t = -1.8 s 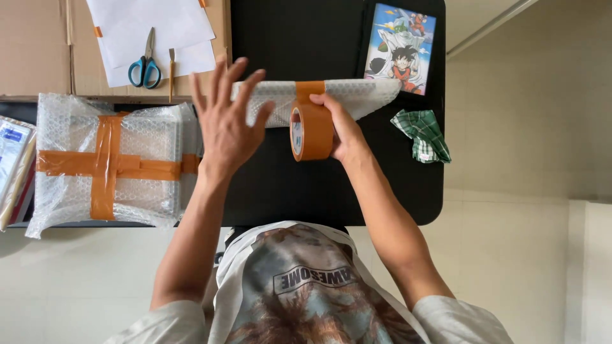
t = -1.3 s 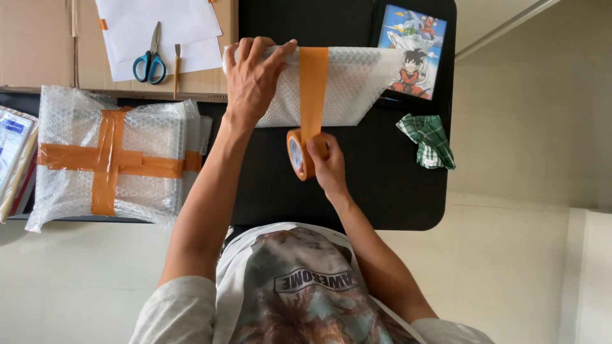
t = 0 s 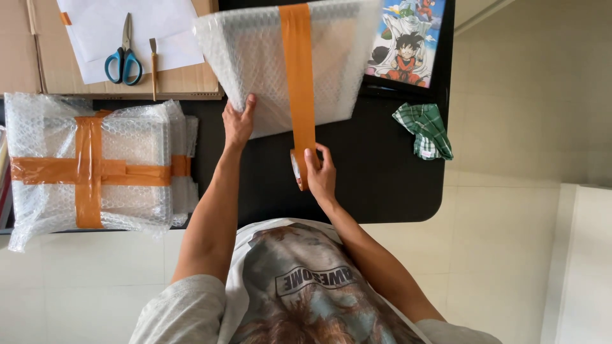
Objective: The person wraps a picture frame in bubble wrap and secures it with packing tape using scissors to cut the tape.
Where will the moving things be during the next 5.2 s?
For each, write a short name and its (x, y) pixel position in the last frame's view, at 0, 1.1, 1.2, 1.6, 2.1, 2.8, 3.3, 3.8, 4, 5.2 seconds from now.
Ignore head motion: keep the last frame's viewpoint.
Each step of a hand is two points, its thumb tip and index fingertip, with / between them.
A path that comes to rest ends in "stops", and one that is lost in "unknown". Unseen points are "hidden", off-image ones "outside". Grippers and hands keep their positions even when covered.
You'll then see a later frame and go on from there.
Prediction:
bubble-wrapped picture frame: (292, 67) (296, 93) (301, 96) (309, 98) (317, 79) (312, 74) (312, 76) (313, 77) (313, 73) (282, 73)
orange packing tape roll: (304, 168) (320, 201) (316, 198) (320, 167) (317, 123) (303, 116) (304, 118) (287, 112) (288, 107) (307, 118)
left hand: (254, 92)/(242, 98) (254, 86)/(249, 105) (261, 84)/(250, 107) (239, 75)/(248, 90) (323, 60)/(317, 36) (319, 71)/(310, 40) (327, 75)/(309, 48) (313, 78)/(308, 52) (283, 73)/(288, 42) (114, 69)/(108, 61)
right hand: (306, 151)/(313, 147) (314, 182)/(320, 170) (321, 179)/(327, 161) (321, 139)/(321, 111) (316, 107)/(329, 94) (305, 112)/(318, 99) (304, 127)/(326, 107) (257, 137)/(276, 124) (265, 127)/(278, 121) (306, 46)/(310, 40)

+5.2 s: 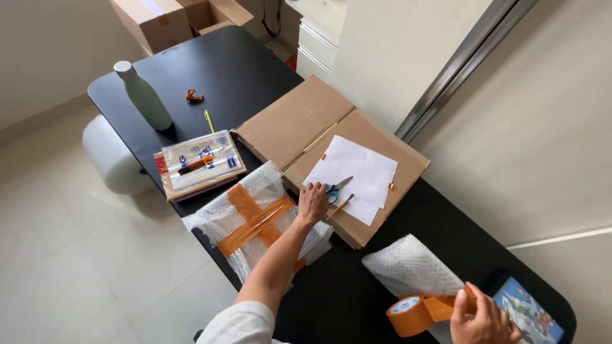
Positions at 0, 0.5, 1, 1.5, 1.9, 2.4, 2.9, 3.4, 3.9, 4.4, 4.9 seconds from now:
bubble-wrapped picture frame: (435, 287) (431, 289) (444, 294) (456, 307) (463, 319) (464, 321) (466, 323) (464, 322) (463, 323) (464, 320) (467, 308)
blue-handled scissors: (335, 188) (335, 191) (337, 191) (380, 293) (398, 296) (401, 298) (403, 296) (411, 305) (413, 307) (379, 307) (350, 318)
left hand: (325, 195)/(326, 189) (330, 200)/(323, 191) (327, 204)/(323, 197) (359, 304)/(368, 282) (377, 305)/(383, 285) (383, 306)/(390, 287) (386, 296)/(391, 285) (393, 308)/(399, 292) (398, 313)/(402, 295) (367, 308)/(369, 296) (340, 319)/(344, 307)
right hand: (468, 289)/(469, 287) (464, 294)/(464, 294) (460, 295)/(473, 288) (476, 307)/(477, 300) (472, 317)/(476, 308) (479, 315)/(476, 306) (484, 317)/(476, 309) (479, 316)/(474, 309) (478, 316)/(472, 310) (471, 321)/(478, 304) (486, 307)/(485, 288)

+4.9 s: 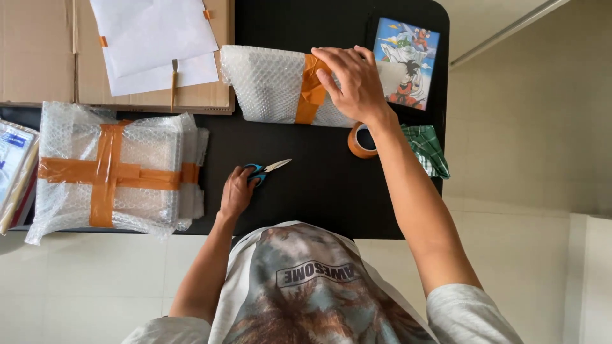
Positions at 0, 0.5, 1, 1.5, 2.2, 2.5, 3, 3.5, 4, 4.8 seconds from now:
bubble-wrapped picture frame: (310, 86) (309, 82) (308, 74) (308, 79) (283, 118) (254, 102) (264, 146) (289, 165) (292, 163) (289, 173)
orange packing tape roll: (364, 140) (364, 140) (364, 140) (364, 140) (364, 140) (364, 140) (364, 140) (378, 134) (375, 148) (375, 151)
blue-handled scissors: (263, 171) (271, 174) (269, 175) (269, 175) (267, 180) (266, 182) (364, 199) (374, 196) stops
left hand: (257, 178)/(254, 168) (262, 182)/(262, 176) (259, 170)/(255, 161) (265, 167)/(260, 154) (246, 136)/(240, 132) (222, 121)/(213, 121) (238, 152)/(227, 151) (261, 176)/(240, 177) (286, 140)/(283, 121) (284, 122)/(270, 126)
right hand: (319, 70)/(314, 51) (319, 56)/(311, 43) (296, 88)/(308, 17) (308, 71)/(319, 53) (367, 121)/(349, 125) (285, 194)/(280, 178) (361, 217)/(363, 201) (363, 154)/(367, 149) (357, 164)/(367, 155) (294, 135)/(297, 126)

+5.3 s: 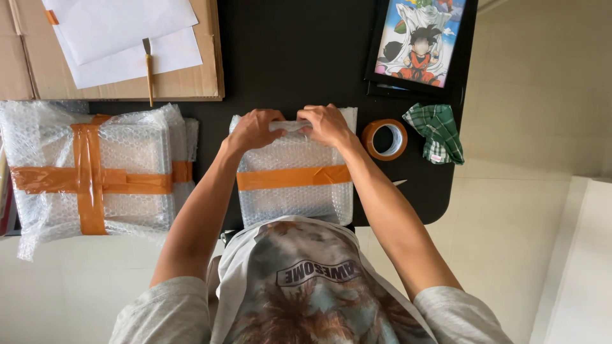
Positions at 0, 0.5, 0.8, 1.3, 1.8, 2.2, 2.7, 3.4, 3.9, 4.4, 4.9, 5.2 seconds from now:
bubble-wrapped picture frame: (294, 174) (297, 177) (298, 193) (303, 224) (304, 242) (301, 237) (299, 217) (297, 201) (296, 197) (296, 197) (293, 203) (291, 210)
orange packing tape roll: (384, 140) (384, 140) (384, 140) (384, 140) (384, 140) (384, 140) (384, 140) (384, 140) (387, 138) (444, 172) (319, 192) (313, 196)
left hand: (285, 133)/(284, 123) (291, 141)/(289, 132) (294, 184)/(290, 153) (291, 218)/(293, 191) (296, 242)/(297, 219) (296, 231)/(295, 211) (291, 186)/(286, 194) (295, 166)/(294, 163) (288, 167)/(292, 162) (286, 171)/(291, 168) (289, 182)/(290, 181) (277, 184)/(285, 177)
right hand: (302, 131)/(300, 123) (304, 132)/(309, 131) (305, 157)/(319, 163) (309, 206)/(321, 210) (300, 247)/(317, 233) (308, 237)/(307, 223) (306, 197)/(309, 191) (308, 167)/(302, 160) (393, 147)/(408, 129) (465, 173)/(456, 166) (315, 220)/(329, 201) (300, 222)/(318, 208)

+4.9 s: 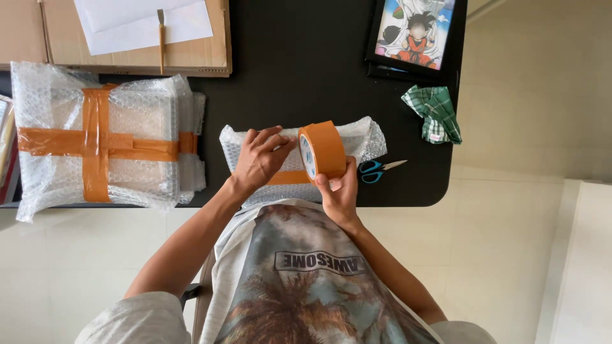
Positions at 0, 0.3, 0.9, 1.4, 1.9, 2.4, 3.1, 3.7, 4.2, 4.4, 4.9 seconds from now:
orange packing tape roll: (322, 151) (316, 157) (313, 162) (311, 161) (303, 168) (303, 180) stops
left hand: (293, 143)/(294, 144) (283, 141)/(290, 134) (295, 130)/(296, 143) (296, 132)/(291, 137) (289, 133)/(287, 138) (295, 147)/(291, 148) (311, 175)/(301, 141) (313, 169)/(303, 157) (304, 161)/(289, 137) (297, 153)/(288, 131) (292, 150)/(291, 149)
right hand: (318, 177)/(331, 163) (303, 182)/(321, 170) (300, 187)/(320, 174) (302, 185)/(318, 174) (294, 179)/(319, 150) (298, 191)/(321, 146) (312, 160)/(315, 162) (312, 160)/(311, 163) (303, 149)/(305, 151) (304, 147)/(306, 148) (304, 143)/(307, 144)

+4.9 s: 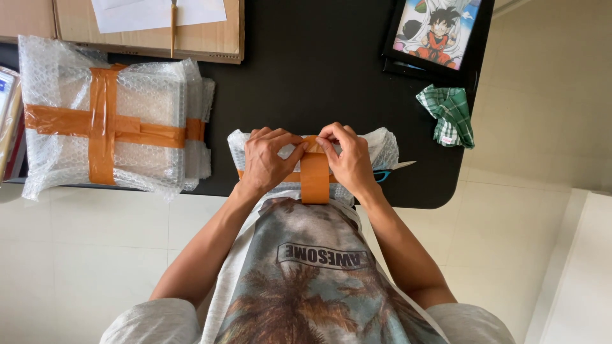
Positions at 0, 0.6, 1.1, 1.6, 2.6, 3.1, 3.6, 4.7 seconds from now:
bubble-wrapped picture frame: (308, 164) (308, 166) (307, 164) (307, 164) (302, 150) (305, 144) (316, 56) (353, 97)
orange packing tape roll: (315, 177) (313, 177) (313, 176) (312, 176) (311, 134) (319, 114) (342, 162) (345, 147)
left hand: (302, 144)/(302, 143) (304, 143)/(298, 126) (305, 140)/(304, 140) (307, 141)/(305, 137) (270, 137)/(253, 102) (264, 143)/(259, 152) (265, 49)/(256, 64) (301, 94)/(288, 108)
right hand: (316, 138)/(319, 139) (315, 138)/(318, 139) (316, 137)/(320, 135) (316, 137)/(315, 136) (304, 159)/(305, 140) (313, 128)/(316, 119) (337, 147)/(343, 144) (338, 139)/(343, 148)

